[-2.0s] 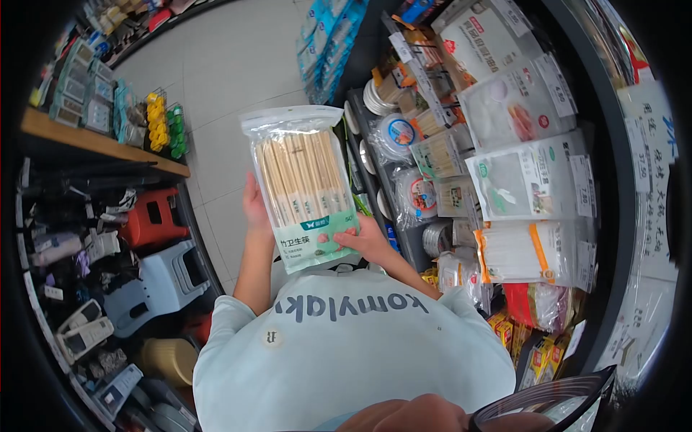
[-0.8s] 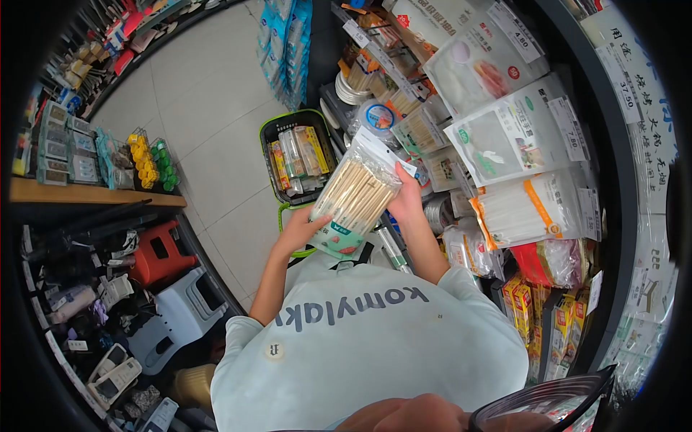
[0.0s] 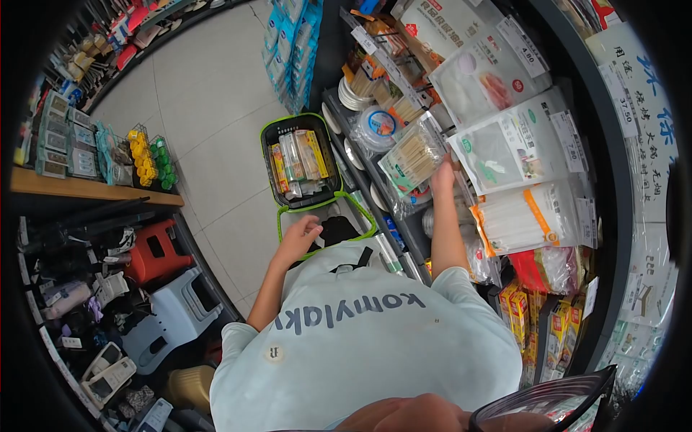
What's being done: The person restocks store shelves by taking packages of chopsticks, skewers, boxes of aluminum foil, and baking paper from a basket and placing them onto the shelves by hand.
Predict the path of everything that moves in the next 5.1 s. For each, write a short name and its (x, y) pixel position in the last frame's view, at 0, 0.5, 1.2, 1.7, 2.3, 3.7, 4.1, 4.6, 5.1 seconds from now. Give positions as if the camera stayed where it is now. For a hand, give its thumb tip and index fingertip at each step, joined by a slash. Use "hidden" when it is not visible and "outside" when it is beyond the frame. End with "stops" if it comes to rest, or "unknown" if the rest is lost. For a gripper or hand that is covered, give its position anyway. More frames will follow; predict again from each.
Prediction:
clear and green pack of bamboo chopsticks: (415, 158) (408, 154) (409, 151) (421, 144) stops
black shopping basket with green rim and handle: (302, 160) (302, 160) (302, 160) (302, 160) (292, 164) (366, 256) (367, 286) (369, 311) (386, 322)
left hand: (319, 229)/(317, 220) (317, 230)/(316, 221) (315, 231)/(313, 222) (309, 234)/(307, 226) (307, 267)/(298, 261) (369, 321)/(362, 317) (373, 351)/(365, 350) (371, 377)/(365, 371) (395, 383)/(393, 378)
right hand: (447, 150)/(447, 145) (439, 154)/(441, 147) (438, 151)/(441, 145) (452, 142)/(454, 143) (329, 249)/(333, 248) (407, 297)/(410, 295) (406, 321)/(408, 321) (404, 362)/(407, 358) (429, 374)/(430, 368)

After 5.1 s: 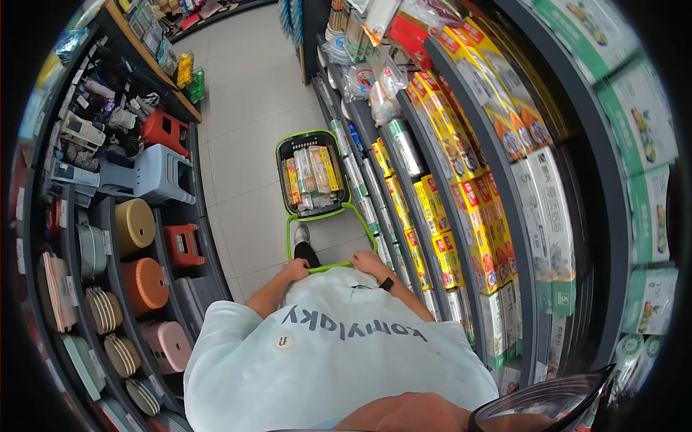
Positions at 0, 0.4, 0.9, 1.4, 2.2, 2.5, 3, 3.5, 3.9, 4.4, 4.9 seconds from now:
black shopping basket with green rim and handle: (311, 174) (332, 206) (342, 224) (340, 235) stops
yellow Glad aluminum foil box: (330, 168) (330, 168) (330, 168) (330, 168) (330, 168) (330, 168) (352, 220) (354, 230) (350, 234) (343, 326) (330, 334)
left hand: (307, 271)/(308, 267) (341, 308)/(339, 304) (347, 323)/(344, 321) (335, 329)/(332, 322) (330, 308)/(330, 303) (349, 304)/(350, 301) (353, 287)/(354, 286) (363, 291)/(365, 290) (348, 281)/(341, 267) (298, 319)/(292, 283) (250, 323)/(257, 308)
right hand: (349, 260)/(355, 258) (384, 275)/(392, 274) (385, 305)/(392, 306) (371, 298)/(374, 300) (357, 287)/(360, 288) (348, 265)/(351, 264) (349, 242)/(351, 239) (356, 247)/(357, 242) (365, 265)/(367, 249) (403, 346)/(392, 332) (422, 343)/(419, 321)

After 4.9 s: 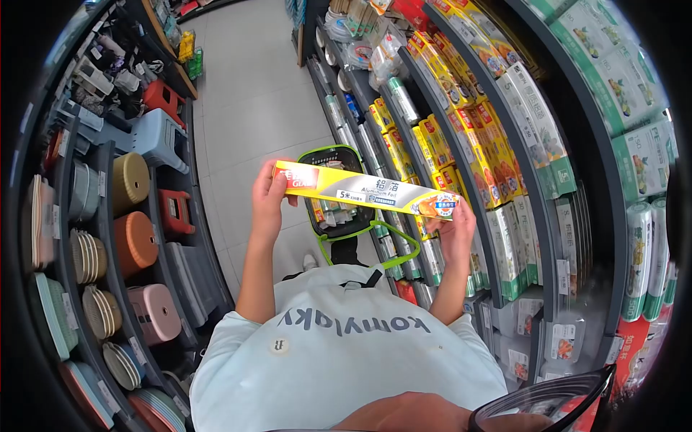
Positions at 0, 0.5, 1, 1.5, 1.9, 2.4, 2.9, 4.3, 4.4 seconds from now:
black shopping basket with green rim and handle: (337, 203) (337, 203) (337, 203) (337, 203) (337, 203) (337, 203) (337, 203) (336, 188) (336, 188)
yellow Glad aluminum foil box: (367, 190) (374, 176) (381, 175) (368, 182) (398, 142) (473, 5) (472, 19) (481, 29) (481, 29)
left hand: (284, 170)/(290, 163) (302, 169)/(302, 155) (322, 170)/(311, 139) (328, 166)/(308, 135) (347, 179)/(318, 143) (346, 220)/(343, 197) (306, 231)/(301, 217) (339, 259)/(335, 245) (341, 259)/(337, 246)
right hand: (456, 204)/(446, 190) (468, 189)/(454, 175) (452, 200)/(458, 171) (413, 230)/(415, 193) (438, 182)/(441, 149) (490, 22)/(496, 13) (490, 32)/(494, 31) (385, 265)/(383, 256) (385, 262)/(386, 254)

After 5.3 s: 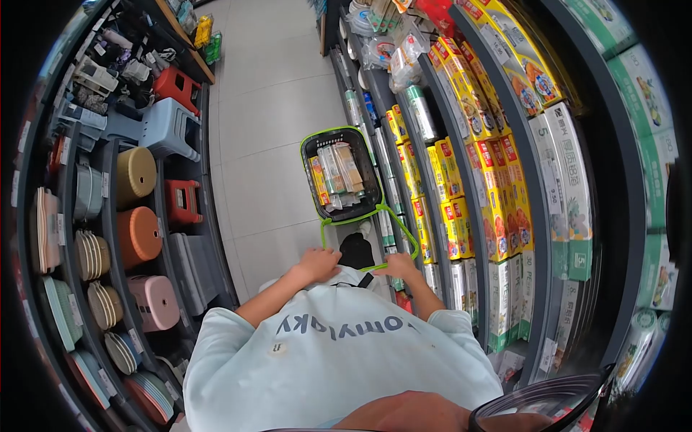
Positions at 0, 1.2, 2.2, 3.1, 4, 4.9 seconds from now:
black shopping basket with green rim and handle: (341, 174) (336, 145) (309, 115) (323, 76) (320, 73) (322, 69)
left hand: (338, 270)/(337, 257) (350, 226)/(340, 234) (305, 173)/(297, 178) outside outside (326, 117)/(320, 116)
right hand: (376, 274)/(390, 266) (391, 237)/(389, 232) (332, 174)/(350, 170) (345, 143)/(346, 145) (343, 127)/(342, 129) (350, 129)/(349, 130)

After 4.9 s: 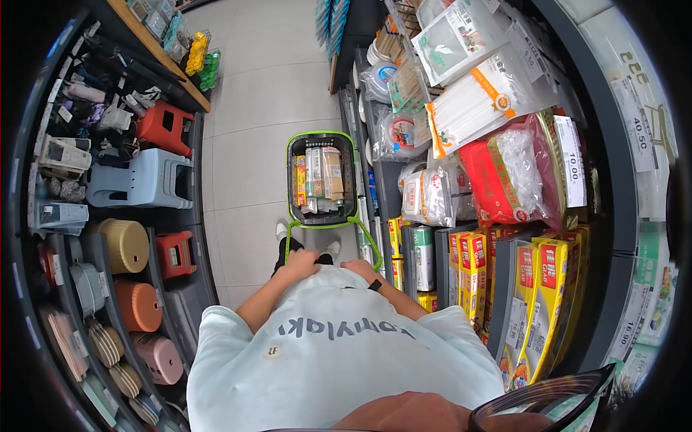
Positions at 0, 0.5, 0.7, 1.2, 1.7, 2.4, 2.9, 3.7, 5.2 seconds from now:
black shopping basket with green rim and handle: (321, 178) (324, 181) (324, 180) (320, 174) (316, 166) (292, 142) (281, 116) (308, 90) (315, 100)
left hand: (320, 267)/(314, 259) (324, 277)/(315, 276) (324, 274)/(312, 275) (319, 277)/(306, 274) (305, 276)/(291, 271) (265, 233)/(256, 229) (259, 196)/(247, 195) (291, 169)/(277, 174) (296, 175)/(289, 176)
right hand: (345, 273)/(344, 270) (363, 274)/(362, 275) (359, 278)/(361, 276) (350, 277)/(351, 277) (335, 270)/(336, 271) (304, 240)/(308, 239) (278, 202)/(295, 203) (326, 175)/(329, 177) (337, 176)/(348, 176)

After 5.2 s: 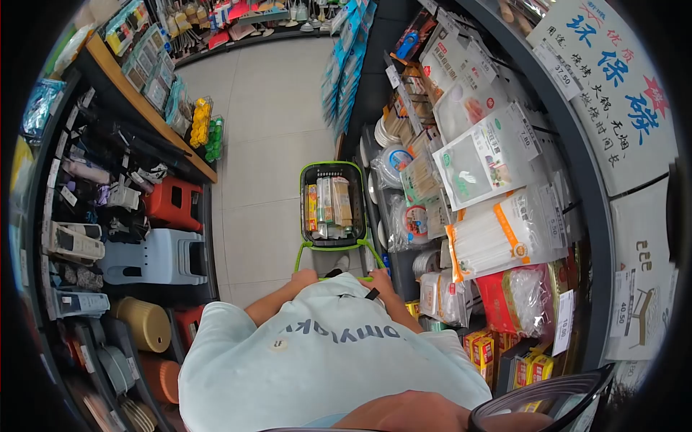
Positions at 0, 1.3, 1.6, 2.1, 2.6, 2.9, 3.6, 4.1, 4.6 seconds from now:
black shopping basket with green rim and handle: (332, 204) (327, 175) (333, 167) (328, 161) (316, 155) stops
left hand: (321, 283)/(313, 281) (317, 270)/(302, 269) (317, 244)/(302, 244) (312, 239)/(303, 231) (291, 238)/(291, 235) (286, 225)/(287, 224) (284, 221)/(282, 220) stops
right hand: (359, 281)/(369, 279) (345, 270)/(350, 266) (341, 245)/(353, 242) (330, 253)/(342, 257) (318, 242)/(330, 243) (320, 236)/(327, 235) (323, 228)/(324, 228) stops

